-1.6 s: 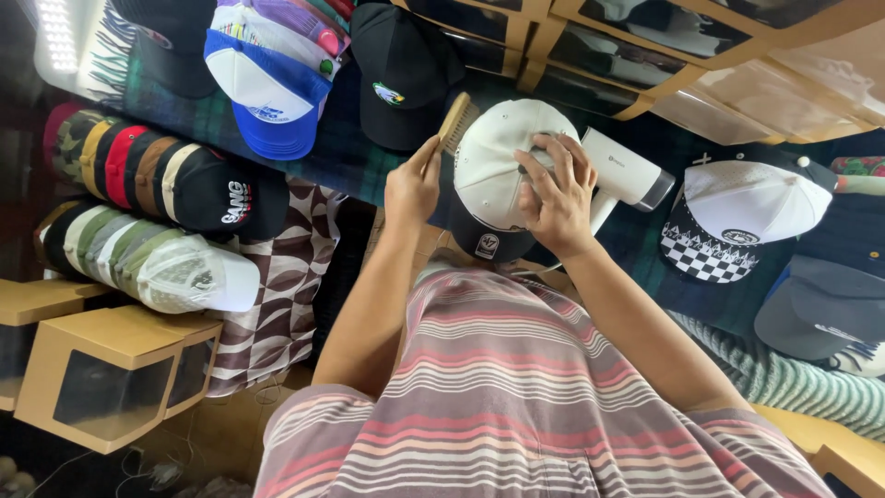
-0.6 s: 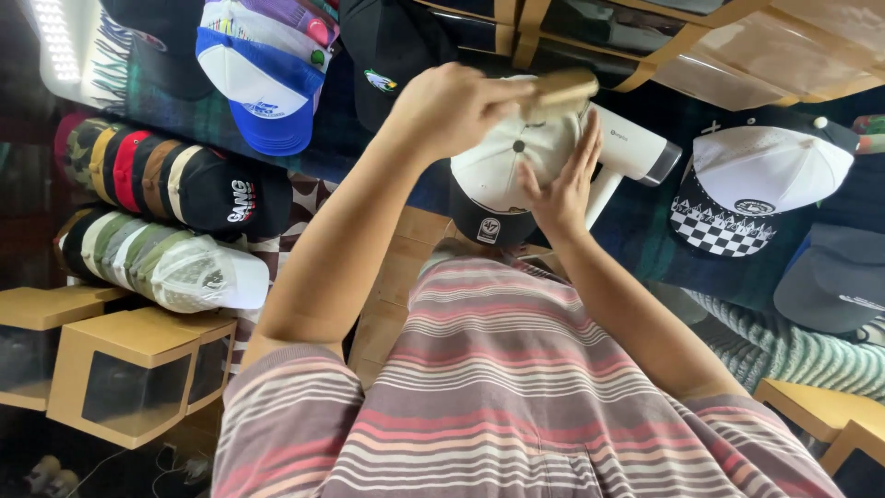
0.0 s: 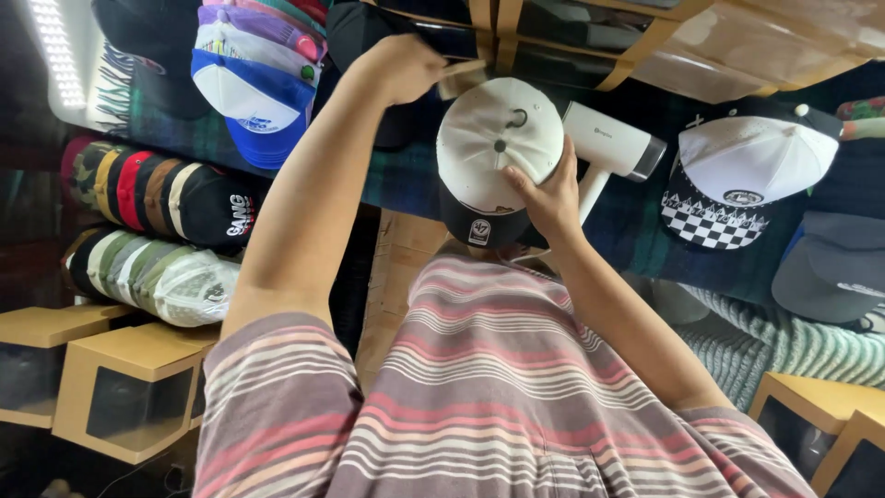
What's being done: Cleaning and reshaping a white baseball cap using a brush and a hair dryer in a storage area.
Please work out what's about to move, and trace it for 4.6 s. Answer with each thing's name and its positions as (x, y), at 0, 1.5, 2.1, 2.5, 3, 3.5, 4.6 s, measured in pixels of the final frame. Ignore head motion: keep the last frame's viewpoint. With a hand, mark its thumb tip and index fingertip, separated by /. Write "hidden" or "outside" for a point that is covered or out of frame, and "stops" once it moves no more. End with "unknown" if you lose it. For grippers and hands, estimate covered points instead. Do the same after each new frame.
wooden cleaning brush: (460, 76) (416, 153) (423, 166) (457, 237) (466, 235) (460, 226) (419, 105)
left hand: (432, 73)/(432, 84) (413, 198)/(410, 174) (429, 204)/(420, 186) (476, 273)/(454, 250) (486, 271)/(462, 251) (485, 265)/(461, 245) (401, 157)/(401, 132)
right hand: (510, 169)/(561, 130) (502, 100)/(486, 88) (471, 140)/(462, 103) (471, 142)/(462, 116) (472, 135)/(461, 113) (486, 115)/(471, 110) (519, 161)/(548, 124)

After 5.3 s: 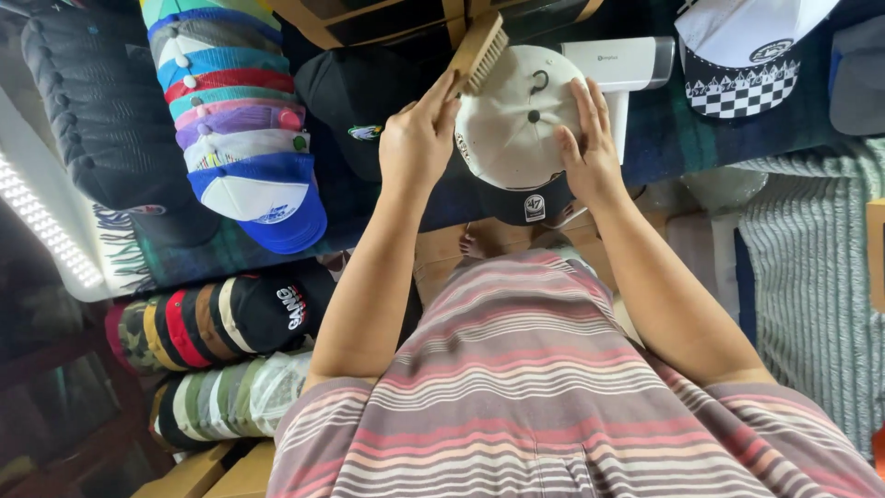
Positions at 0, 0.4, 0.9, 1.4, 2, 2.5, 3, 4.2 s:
wooden cleaning brush: (477, 55) (438, 115) (430, 121) (551, 211) (458, 220) (432, 108) (455, 72) (466, 129)
left hand: (456, 106)/(451, 74) (429, 154)/(423, 135) (429, 158)/(422, 148) (576, 254)/(558, 241) (487, 257)/(461, 251) (437, 162)/(424, 145) (431, 121)/(430, 98) (469, 190)/(455, 167)
right hand: (561, 128)/(576, 83) (556, 127)/(579, 65) (552, 131)/(546, 48) (490, 115)/(472, 108) (497, 96)/(477, 94) (503, 83)/(485, 77) (559, 89)/(570, 56) (586, 120)/(588, 111)

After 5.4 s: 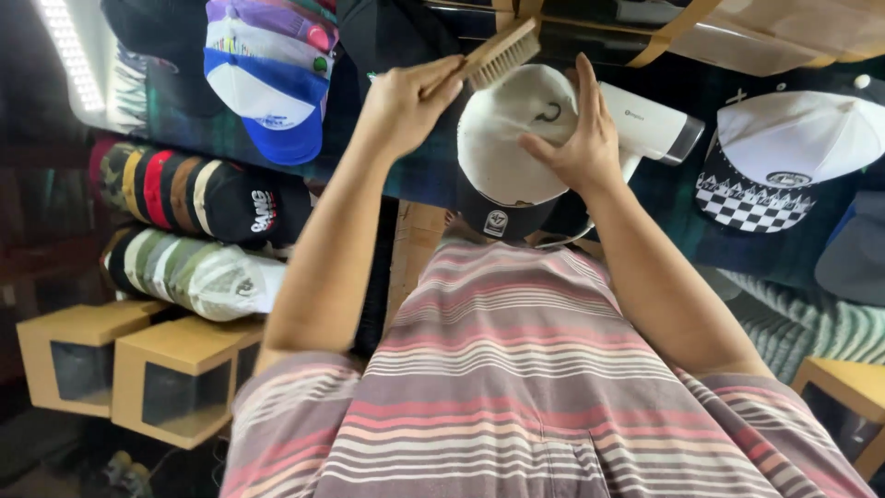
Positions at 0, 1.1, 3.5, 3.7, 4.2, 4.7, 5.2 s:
wooden cleaning brush: (499, 55) (438, 94) (457, 202) (442, 149) (533, 249) (383, 161) (484, 80)
left hand: (457, 85)/(457, 61) (405, 137)/(416, 116) (460, 245)/(446, 224) (445, 190)/(433, 167) (498, 275)/(507, 261) (377, 210)/(366, 190) (439, 126)/(444, 99)
right hand: (521, 136)/(586, 55) (523, 96)/(526, 72) (532, 100)/(532, 107) (524, 98)/(540, 112) (530, 107)/(548, 119) (534, 101)/(523, 96) (551, 197)/(588, 160)

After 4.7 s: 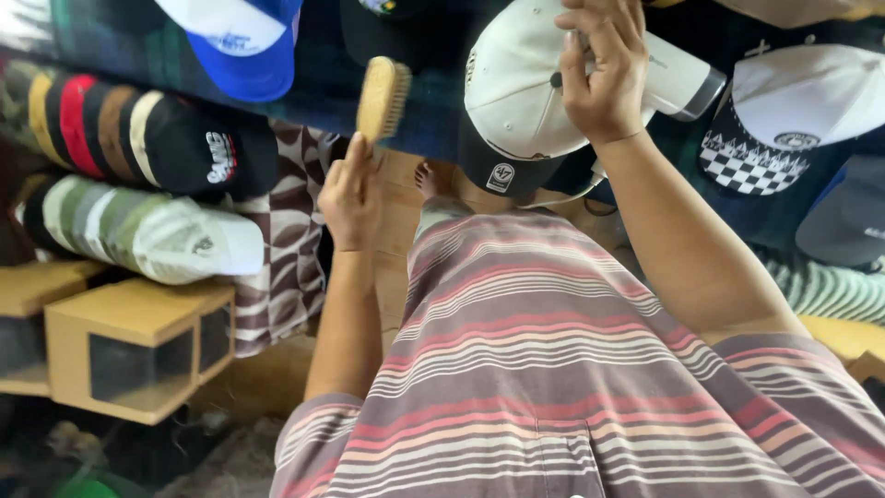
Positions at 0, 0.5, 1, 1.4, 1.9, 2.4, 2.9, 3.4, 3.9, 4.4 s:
wooden cleaning brush: (380, 101) (521, 1) (593, 2) outside (444, 84) (447, 92) (698, 132) (610, 217) (598, 124) (650, 183)
left hand: (372, 161)/(360, 137) (460, 58)/(472, 23) (528, 21)/outside (450, 30)/(456, 16) (415, 123)/(416, 101) (431, 165)/(428, 132) (648, 231)/(686, 205) (580, 73)/(596, 25) (573, 76)/(588, 26) (569, 57)/(568, 1)
right hand: (579, 32)/(566, 26) (572, 151)/(614, 110) (550, 162)/(587, 136) (552, 162)/(602, 135) (557, 165)/(606, 92) (599, 191)/(605, 148) (676, 187)/(722, 125) (607, 248)/(630, 214) (586, 154)/(607, 123) (651, 213)/(658, 185)

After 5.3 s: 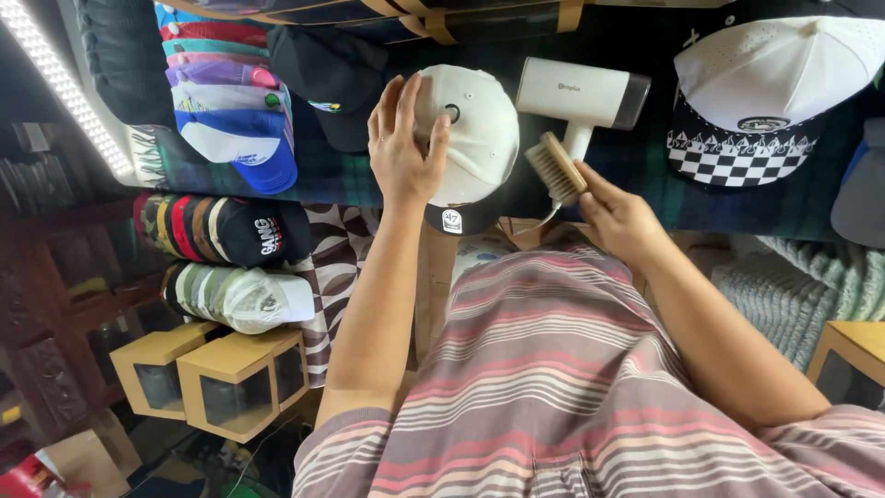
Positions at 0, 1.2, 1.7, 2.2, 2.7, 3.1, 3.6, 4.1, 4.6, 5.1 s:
wooden cleaning brush: (557, 169) (479, 59) (491, 71) (528, 196) (490, 230) (451, 218) (417, 148) (383, 76) (355, 142) (369, 160)
left hand: (442, 118)/(416, 79) (411, 124)/(400, 83) (411, 123)/(408, 87) (401, 116)/(410, 80) (405, 147)/(405, 107) (380, 152)/(388, 111) (380, 191)/(388, 151) (410, 229)/(424, 190) (419, 235)/(433, 192) (409, 228)/(428, 189)
right hand: (582, 192)/(572, 158) (513, 84)/(496, 46) (521, 95)/(515, 63) (529, 226)/(540, 195) (471, 260)/(498, 239) (443, 251)/(454, 233) (450, 146)/(452, 105) (396, 140)/(400, 132) (368, 146)/(384, 164) (366, 148)/(391, 154)

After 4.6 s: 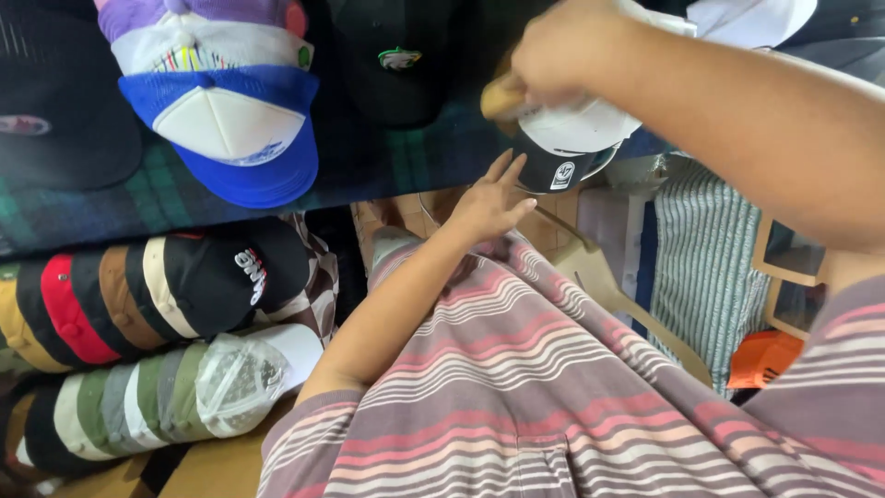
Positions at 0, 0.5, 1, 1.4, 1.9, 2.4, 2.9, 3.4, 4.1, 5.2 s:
wooden cleaning brush: (503, 97) (507, 119) (561, 152) (595, 173) (627, 138) (602, 166) (522, 210) (523, 147) (505, 126) (624, 143)
left hand: (534, 201)/(524, 155) (537, 193)/(521, 152) (539, 189)/(520, 152) (532, 196)/(517, 157) (511, 152)/(506, 155) (514, 153)/(506, 158) (495, 157)/(494, 158) (491, 165)/(499, 157) (498, 169)/(502, 166) (509, 166)/(508, 159)
right hand: (551, 93)/(545, 117) (517, 103)/(540, 107) unknown

